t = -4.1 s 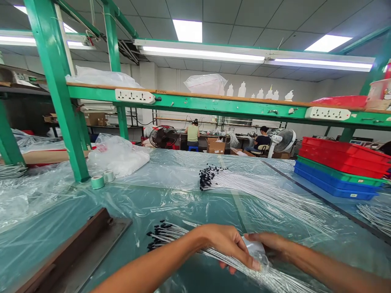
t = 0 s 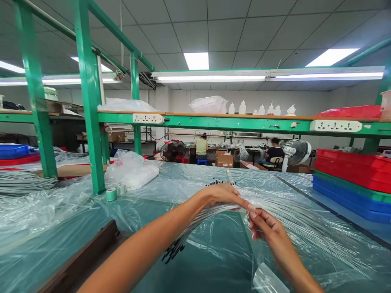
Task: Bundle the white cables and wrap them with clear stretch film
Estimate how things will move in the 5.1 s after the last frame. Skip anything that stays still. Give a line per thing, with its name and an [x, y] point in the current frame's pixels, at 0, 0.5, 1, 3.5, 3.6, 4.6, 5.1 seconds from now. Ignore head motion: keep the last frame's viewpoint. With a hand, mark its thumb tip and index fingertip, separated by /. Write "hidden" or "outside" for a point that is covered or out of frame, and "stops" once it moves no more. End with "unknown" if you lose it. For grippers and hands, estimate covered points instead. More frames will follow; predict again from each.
bundle of white cables with black connectors: [241, 204] [244, 211] [248, 214] [249, 209] [249, 209] [219, 235] [207, 245]
left hand: [257, 212]/[238, 206] [256, 231]/[242, 221] [262, 231]/[247, 220] [250, 221]/[243, 211] [250, 221]/[243, 212] [211, 205]/[215, 195] [197, 199]/[197, 210]
right hand: [251, 212]/[250, 219] [245, 226]/[241, 235] [251, 234]/[244, 250] [272, 251]/[272, 233] [276, 244]/[277, 223] unknown

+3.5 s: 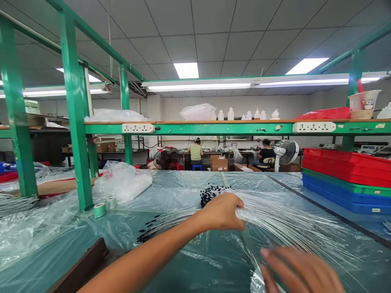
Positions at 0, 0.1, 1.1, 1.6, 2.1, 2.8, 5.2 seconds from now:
bundle of white cables with black connectors: [239, 213] [240, 213] [213, 243] [201, 255] [180, 270] [177, 257] [197, 230]
left hand: [241, 226]/[233, 216] [242, 226]/[234, 217] [203, 213]/[208, 201] [190, 207]/[191, 219] [182, 223]/[178, 238] [178, 217]/[175, 232] [175, 208]/[175, 198]
right hand: [264, 254]/[262, 235] [267, 246]/[265, 225] unknown

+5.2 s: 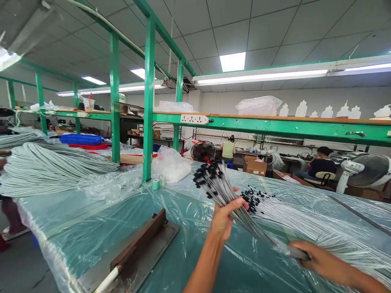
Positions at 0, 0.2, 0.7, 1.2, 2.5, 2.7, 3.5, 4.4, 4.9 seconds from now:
bundle of white cables with black connectors: [257, 230] [253, 237] [252, 226] [250, 225] [244, 222] [245, 224] [245, 226] [252, 231] [254, 232]
left hand: [243, 200]/[238, 190] [262, 214]/[254, 207] [263, 208]/[257, 203] [261, 208]/[257, 201] [221, 185]/[240, 195] [223, 188]/[241, 195] [251, 206]/[242, 184] [252, 208]/[250, 195] [251, 207]/[249, 193]
right hand: [304, 259]/[289, 253] [297, 263]/[275, 248] [241, 185]/[227, 165] [226, 161]/[215, 146] [237, 200]/[233, 196] [238, 199]/[234, 197] [242, 197]/[228, 184] unknown

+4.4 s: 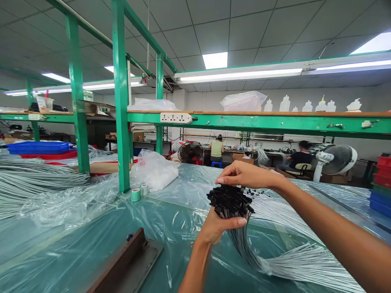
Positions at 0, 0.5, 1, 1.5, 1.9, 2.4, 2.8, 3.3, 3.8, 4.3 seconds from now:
bundle of white cables with black connectors: [247, 251] [250, 252] [249, 248] [245, 231] [241, 214] [235, 231] [229, 233] [226, 243] [228, 240] [222, 221]
left hand: [245, 221]/[241, 203] [244, 219]/[240, 201] [228, 199]/[225, 195] unknown

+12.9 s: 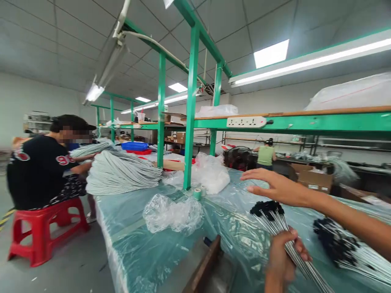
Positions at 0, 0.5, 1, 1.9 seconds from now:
bundle of white cables with black connectors: [296, 256] hidden hidden outside
right hand: [247, 186]/[240, 177] outside/[360, 194] unknown

